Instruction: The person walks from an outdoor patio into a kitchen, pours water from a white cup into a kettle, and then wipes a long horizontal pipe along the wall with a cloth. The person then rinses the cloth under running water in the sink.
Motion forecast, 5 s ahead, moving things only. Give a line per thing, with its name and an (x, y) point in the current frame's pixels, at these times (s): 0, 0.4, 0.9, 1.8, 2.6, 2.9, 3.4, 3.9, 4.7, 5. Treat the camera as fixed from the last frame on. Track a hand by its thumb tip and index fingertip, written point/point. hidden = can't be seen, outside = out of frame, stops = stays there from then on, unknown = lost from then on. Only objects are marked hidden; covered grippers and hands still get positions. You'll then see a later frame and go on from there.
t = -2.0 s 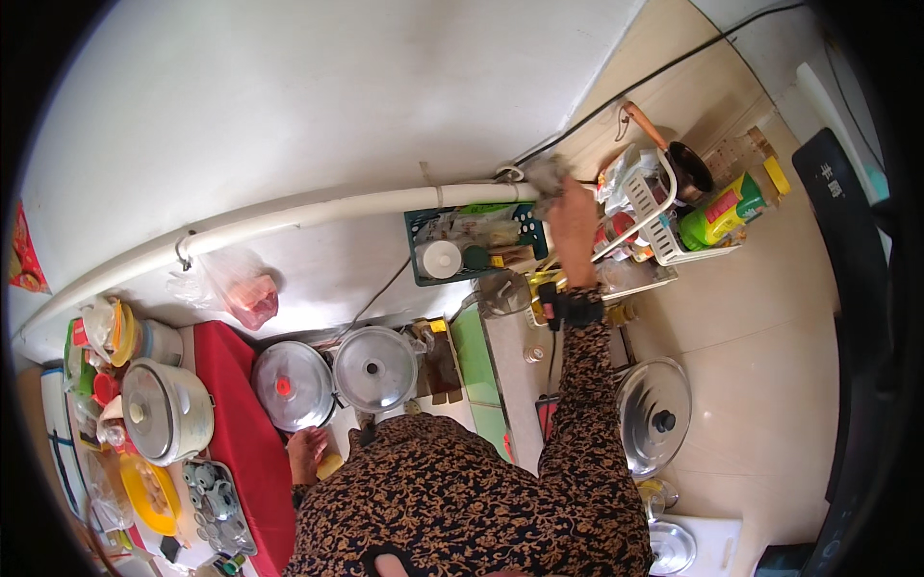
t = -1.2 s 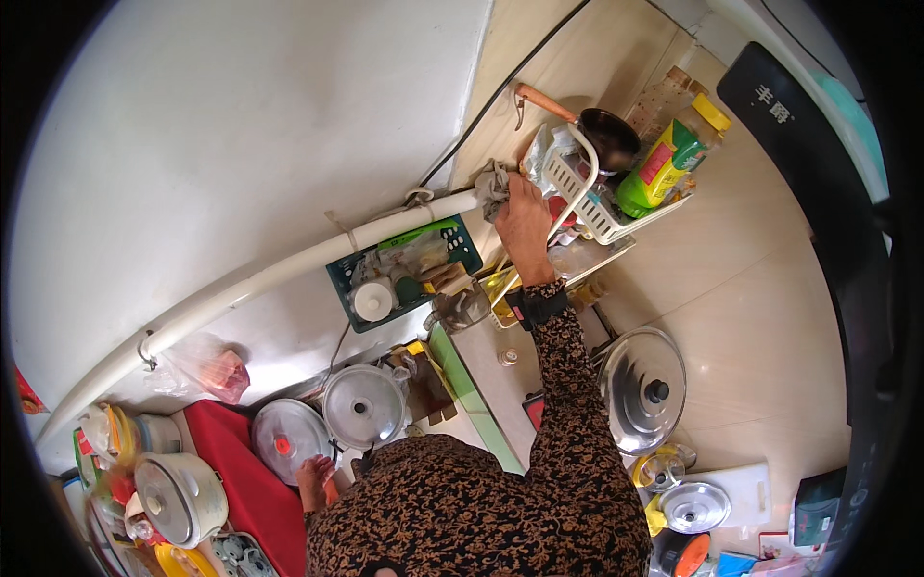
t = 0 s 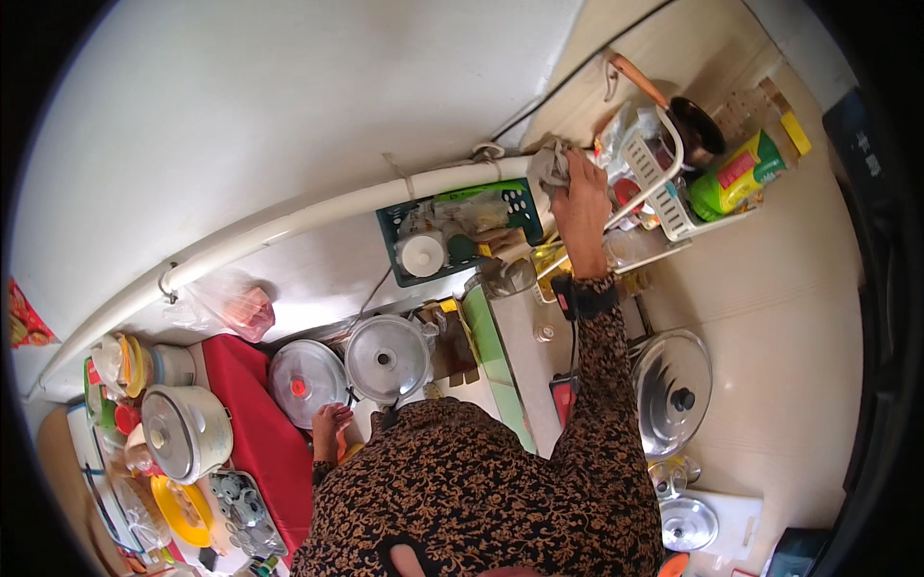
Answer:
gray cleaning cloth: (550, 167) (427, 188) (200, 275) (316, 226) (184, 285) (321, 280) (343, 228) (317, 240) (605, 206) (580, 191)
left hand: (333, 405)/(339, 404) (337, 418)/(345, 417) (336, 444)/(344, 440) (338, 441)/(345, 439) (293, 447)/(301, 445) (281, 434)/(289, 432) (275, 445)/(283, 443) (272, 436)/(281, 435) (322, 410)/(328, 410) (325, 419)/(333, 418)
right hand: (567, 185)/(567, 149) (473, 191)/(429, 159) (220, 254)/(197, 262) (346, 218)/(311, 228) (206, 323)/(189, 304) (325, 276)/(319, 250) (362, 220)/(353, 203) (334, 223)/(316, 212) (623, 214)/(616, 198) (594, 187)/(584, 175)

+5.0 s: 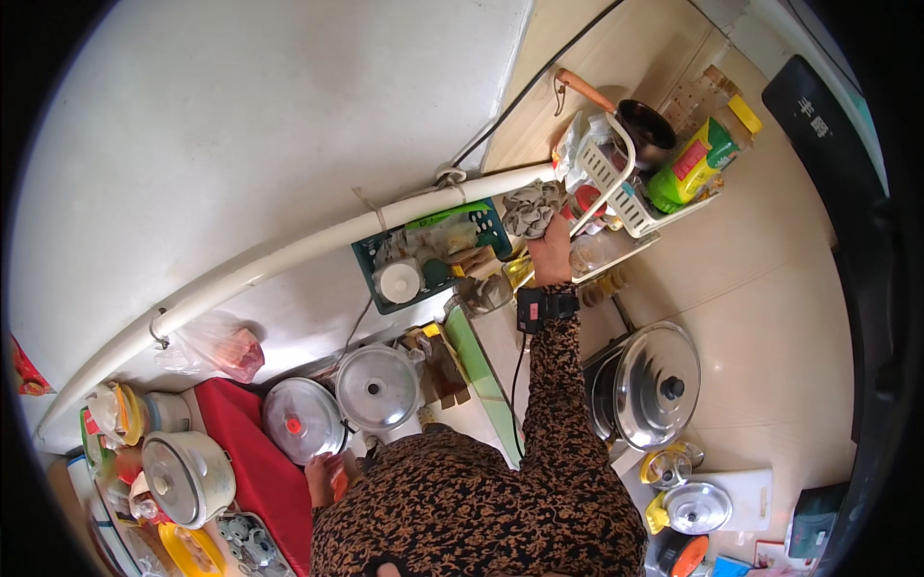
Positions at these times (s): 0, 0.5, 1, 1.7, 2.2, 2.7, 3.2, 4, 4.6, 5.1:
gray cleaning cloth: (531, 209) (522, 213) (575, 295) (627, 265) (571, 292) (483, 356) (331, 390) (151, 421) (124, 352) (89, 382)
left hand: (321, 454)/(329, 453) (326, 452)/(336, 451) (330, 446)/(338, 444) (336, 446)/(343, 445) (324, 432)/(331, 433) (311, 434)/(318, 436) (301, 389)/(321, 371) (164, 430)/(135, 419) (125, 343)/(114, 353) (84, 374)/(78, 383)
right hand: (545, 202)/(533, 193) (538, 193)/(521, 188) (600, 292)/(581, 280) (635, 258)/(641, 250) (583, 287)/(591, 279) (493, 343)/(487, 344) (339, 415)/(327, 368) (264, 277)/(263, 253) (271, 269)/(272, 250) (288, 257)/(289, 235)

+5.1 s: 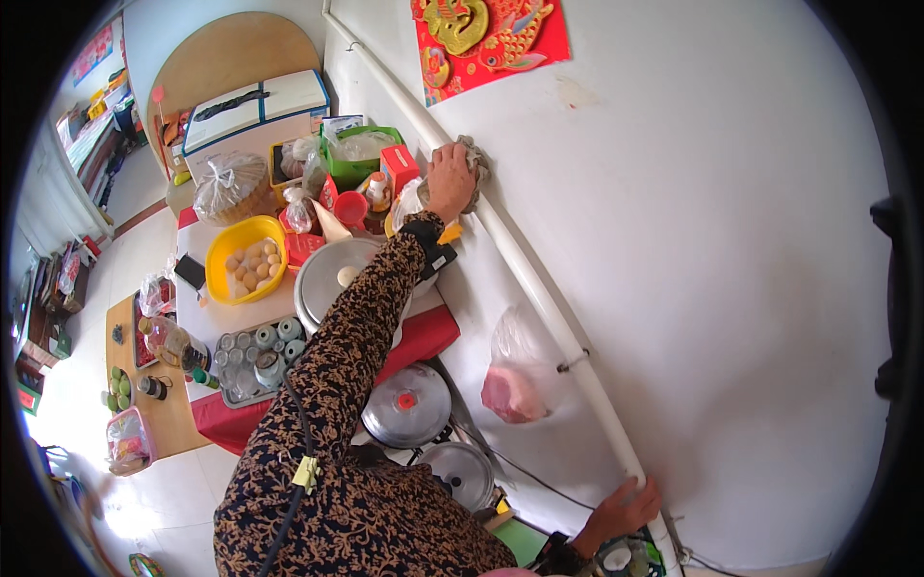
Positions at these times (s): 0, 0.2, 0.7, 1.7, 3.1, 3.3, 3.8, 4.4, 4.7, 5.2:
gray cleaning cloth: (465, 170) (440, 132) (401, 92) (431, 135) (528, 242) (503, 205) (458, 140) (426, 98) (407, 79) (390, 62)
left hand: (474, 163)/(462, 149) (443, 131)/(433, 116) (407, 87)/(396, 79) (430, 152)/(428, 145) (521, 225)/(497, 230) (500, 187)/(478, 196) (455, 123)/(442, 136) (420, 91)/(407, 103) (401, 70)/(389, 80) (393, 56)/(386, 57)
right hand: (635, 482)/(651, 479) (638, 483)/(654, 482) (645, 486)/(659, 482) (643, 481)/(653, 482) (644, 467)/(661, 468) (646, 470)/(662, 471) (622, 411)/(637, 402) (630, 379)/(623, 384) (638, 371)/(622, 381) (645, 380)/(633, 391)

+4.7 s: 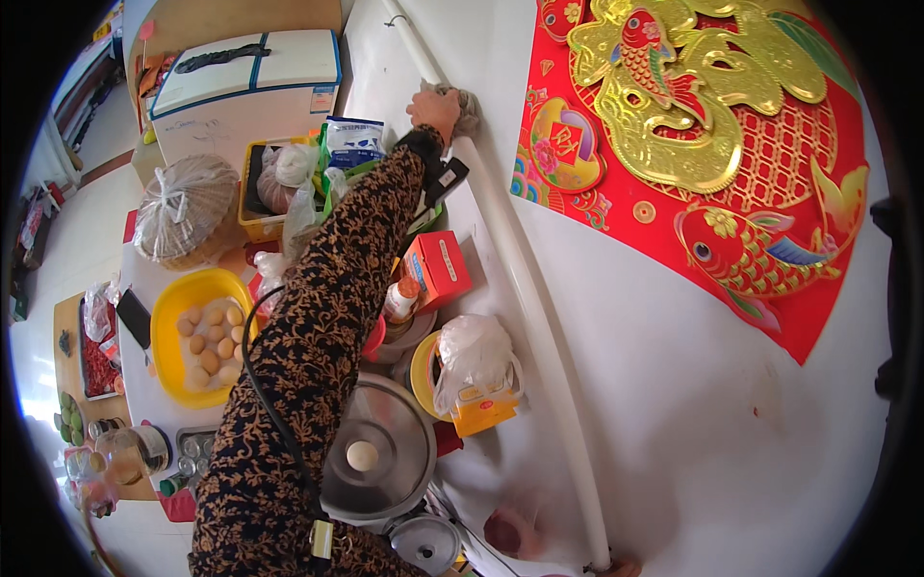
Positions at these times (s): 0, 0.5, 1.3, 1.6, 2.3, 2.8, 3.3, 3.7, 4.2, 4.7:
gray cleaning cloth: (458, 111) (441, 78) (485, 178) (518, 247) (588, 501) (612, 545) outside outside (558, 535) outside
left hand: (455, 98)/(433, 104) (448, 72)/(437, 68) (489, 174)/(482, 168) (526, 243)/(504, 239) (596, 500)/(583, 480) (581, 556)/(605, 546) outside outside (319, 543)/(317, 534) (359, 556)/(357, 546)
right hand: (632, 565)/(615, 557) (633, 565)/(619, 560) (624, 548)/(616, 546) (621, 535)/(619, 532) outside outside outside/(575, 570) outside (586, 546)/(590, 528) outside

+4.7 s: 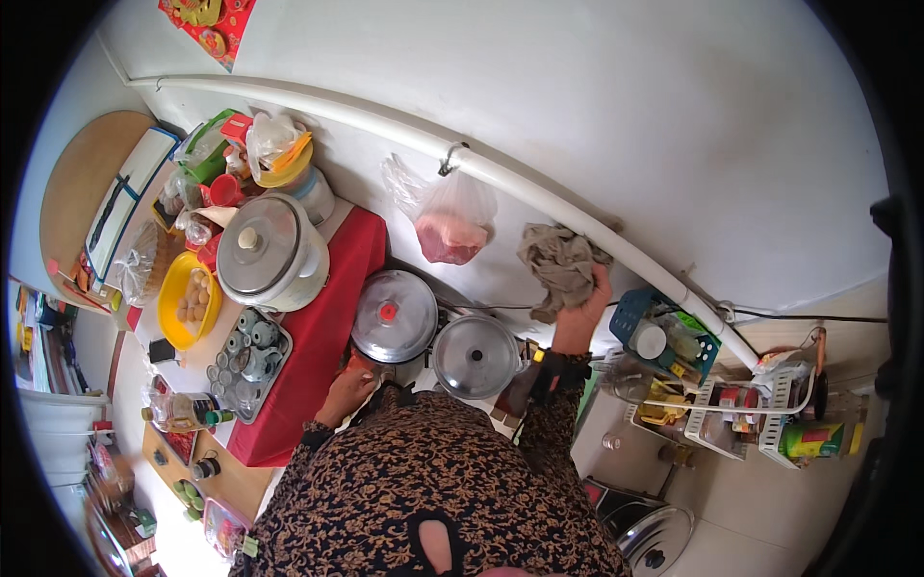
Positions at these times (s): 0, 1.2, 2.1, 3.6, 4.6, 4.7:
gray cleaning cloth: (560, 265) (590, 283) (597, 286) (527, 216) (553, 241) (562, 247)
small red plastic cup: (225, 189) (221, 193) (201, 189) (231, 192) stops
left hand: (374, 384)/(369, 378) (240, 208)/(210, 186) (207, 191)/(197, 186) (263, 333)/(259, 324) (340, 354)/(336, 345) (344, 363)/(339, 355)
right hand: (590, 263)/(588, 245) (588, 293)/(616, 279) (594, 289)/(621, 280) (535, 238)/(568, 208) (571, 232)/(581, 198) (575, 231)/(592, 199)

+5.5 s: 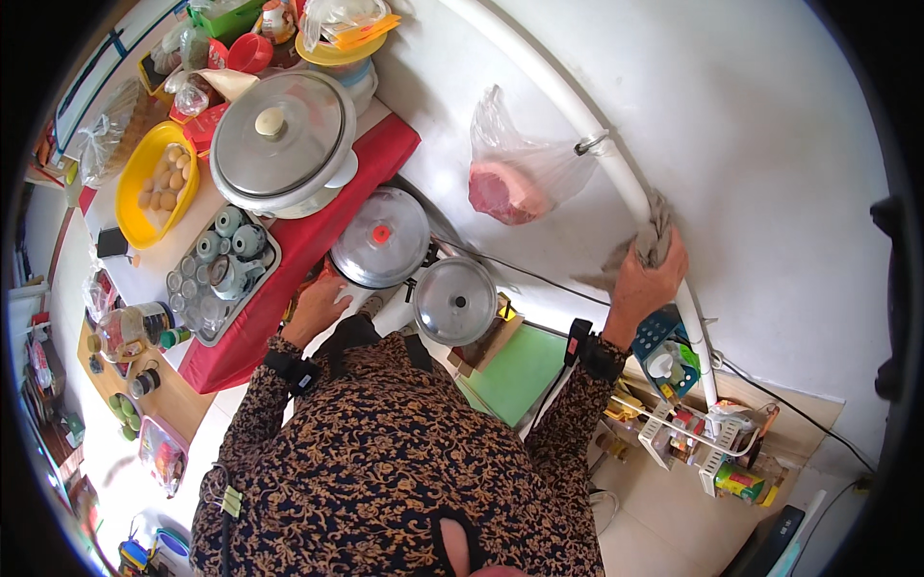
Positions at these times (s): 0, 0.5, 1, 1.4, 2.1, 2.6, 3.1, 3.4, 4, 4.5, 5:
gray cleaning cloth: (645, 242) (630, 250) (656, 297) (653, 286) (637, 272) (608, 222) (578, 175) (574, 179) (575, 190) (574, 192) (575, 205)
left hand: (349, 298)/(343, 287) (366, 303)/(361, 287) (348, 376)/(342, 360) (334, 399)/(324, 385) (330, 383)/(320, 371) (327, 375)/(317, 363) (328, 372)/(318, 362) (327, 379)/(317, 367) (324, 385)/(314, 375) stops
right hand: (637, 241)/(671, 228) (639, 247)/(669, 226) (668, 300)/(696, 290) (679, 296)/(692, 286) (663, 262)/(674, 249) (621, 196)/(639, 177) (587, 157)/(595, 125) (591, 164)/(595, 133) (589, 177)/(592, 140) (586, 184)/(587, 145) (601, 194)/(606, 161)

